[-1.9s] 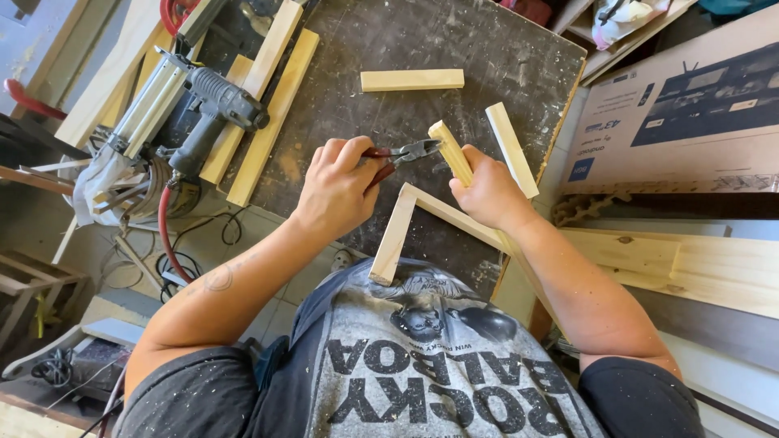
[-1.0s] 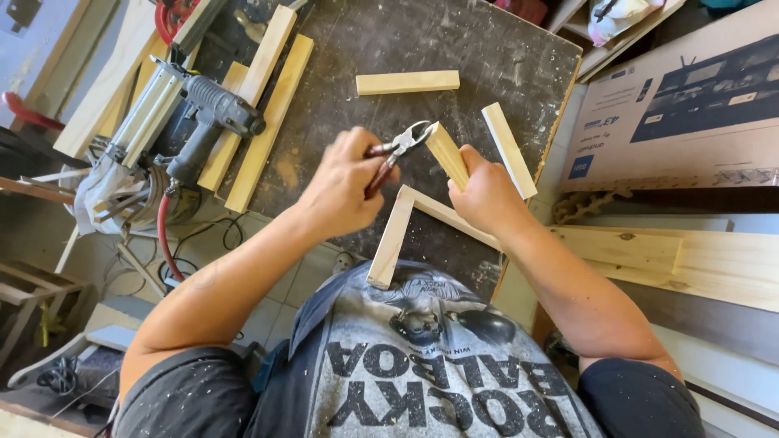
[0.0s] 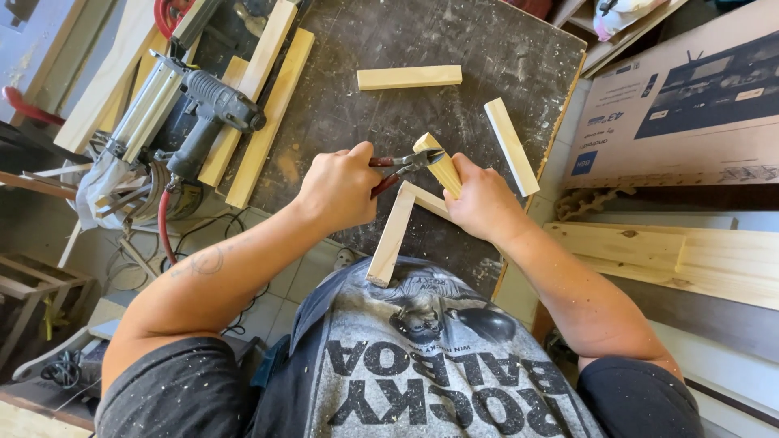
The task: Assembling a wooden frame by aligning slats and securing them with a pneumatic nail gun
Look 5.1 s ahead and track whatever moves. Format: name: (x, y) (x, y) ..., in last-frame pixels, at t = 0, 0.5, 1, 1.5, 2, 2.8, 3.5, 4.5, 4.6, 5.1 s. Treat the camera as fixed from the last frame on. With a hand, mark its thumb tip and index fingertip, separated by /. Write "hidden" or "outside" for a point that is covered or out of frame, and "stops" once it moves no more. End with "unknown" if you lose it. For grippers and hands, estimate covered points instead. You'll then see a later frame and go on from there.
red-handled cutting pliers: (405, 163) (362, 123) (337, 162) (319, 189) stops
long wooden slat: (449, 175) (459, 167) (472, 189) (480, 210) (450, 192) (445, 183) stops
L-shaped wooden frame section: (428, 201) (428, 201) (428, 201) (429, 224) (427, 225) (400, 227) (402, 232) (394, 240) stops
left hand: (375, 191)/(369, 192) (356, 182)/(368, 174) (338, 216)/(347, 178) (402, 213)/(408, 192) (401, 209)/(410, 185) (420, 196)/(415, 166) (416, 189)/(413, 174) stops
right hand: (447, 195)/(449, 176) (454, 189)/(458, 178) (451, 209)/(467, 200) (458, 221)/(472, 223) (429, 202)/(441, 194) (438, 196)/(446, 180) (433, 196)/(439, 181) (435, 200)/(446, 186) stops

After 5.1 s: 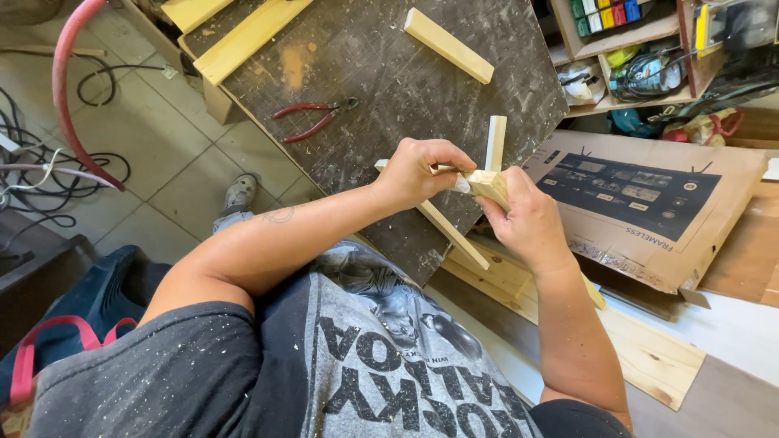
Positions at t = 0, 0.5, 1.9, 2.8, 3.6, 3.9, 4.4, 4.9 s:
long wooden slat: (493, 189) (493, 189) (559, 257) (550, 255) (540, 250) (539, 258) (544, 253) (549, 264)
L-shaped wooden frame section: (441, 223) (439, 220) (443, 202) (460, 199) (459, 194) (458, 195) (457, 197) (460, 210)
left hand: (464, 179)/(471, 167) (466, 180)/(475, 167) outside (499, 101)/(505, 104) (585, 180)/(610, 148) (602, 180)/(594, 164) (611, 203)/(635, 172) (612, 188)/(592, 166)
right hand: (478, 197)/(498, 191) (479, 197)/(497, 190) (471, 203)/(497, 196) (471, 194)/(494, 190) (468, 195)/(479, 177) (473, 203)/(474, 200) (477, 199)/(483, 205) (478, 213)/(503, 209)

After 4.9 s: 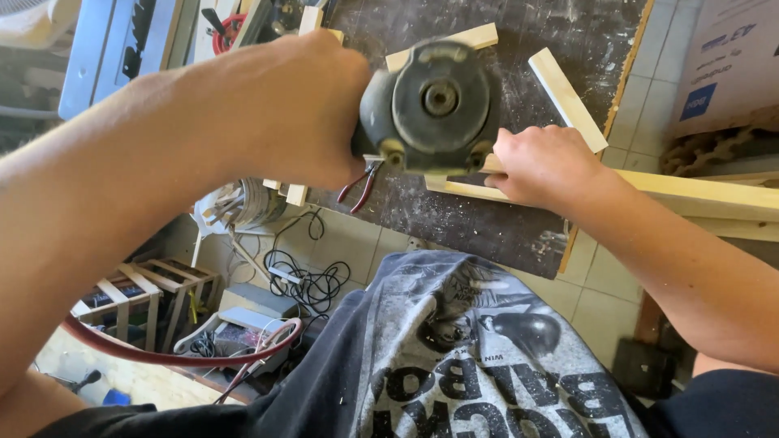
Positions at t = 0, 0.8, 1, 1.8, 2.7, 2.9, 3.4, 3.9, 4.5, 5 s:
gray pneumatic nail gun: (428, 112) (428, 104) (413, 88) (461, 101) (252, 93) (240, 77) (267, 129) (247, 126) (351, 140) (376, 134)
long wooden slat: (633, 185) (636, 186) (635, 187) (631, 187) (655, 175) (648, 175) (531, 187) (532, 184) (644, 183) (627, 182)
L-shaped wooden frame section: (469, 191) (469, 194) (467, 194) (466, 192) (473, 191) (469, 190) (444, 184) (444, 185) (489, 192) (483, 192)
left hand: (341, 152)/(317, 150) (334, 159)/(323, 144) (326, 158)/(303, 142) (345, 150)/(335, 143) (230, 143)/(226, 113) (219, 117)/(212, 103) (250, 139)/(250, 126) (243, 122)/(235, 123) (313, 216)/(292, 214) (320, 207)/(270, 209)
right hand: (490, 182)/(522, 161) (506, 182)/(520, 175) (510, 184)/(520, 176) (517, 187)/(535, 192) (520, 177)/(529, 170) (517, 178)/(529, 170) (538, 194)/(543, 183) (537, 196)/(545, 189) (516, 189)/(530, 183) (516, 185)/(526, 184)

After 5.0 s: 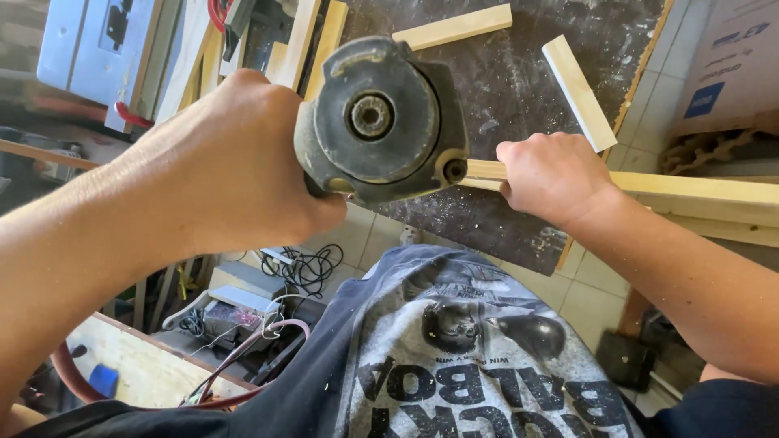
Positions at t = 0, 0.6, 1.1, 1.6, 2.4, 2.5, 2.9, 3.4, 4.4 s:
gray pneumatic nail gun: (380, 124) (419, 110) (452, 134) (340, 78) (463, 92) (458, 88) (442, 98) (466, 107) (253, 44)
L-shaped wooden frame section: (483, 185) (484, 186) (646, 214) (474, 185) (473, 185) (475, 184) (482, 185) (637, 200) (472, 177)
left hand: (315, 201)/(261, 202) (340, 177)/(307, 162) (354, 183)/(326, 171) (305, 154)/(326, 77) (362, 170)/(330, 149) (362, 173)/(328, 145) (351, 176)/(301, 167) (354, 165)/(323, 151) (233, 84)/(227, 73)
right hand: (519, 180)/(528, 179) (528, 178)/(527, 184) (522, 184)/(539, 184) (524, 170)/(532, 175) (518, 174)/(541, 188) (522, 173)/(537, 184) (521, 180)/(533, 182) (534, 188)/(537, 189) (518, 173)/(532, 164)

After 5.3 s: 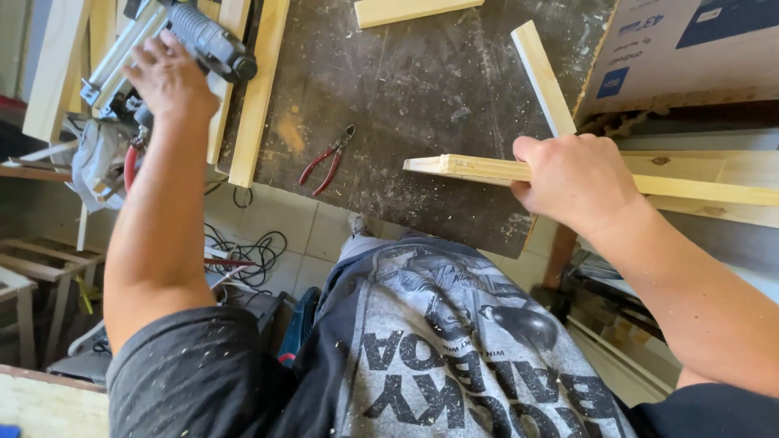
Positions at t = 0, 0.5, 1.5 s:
gray pneumatic nail gun: (177, 43) (202, 71) (202, 71)
long wooden slat: (651, 186) (600, 180) (484, 70)
L-shaped wooden frame section: (426, 165) (573, 190) (549, 179)
left hand: (196, 109)/(163, 31) (452, 173)/(480, 151) (382, 157)/(376, 139)
right hand: (522, 183)/(540, 176) (557, 208)/(610, 163) (756, 126)/(769, 128)

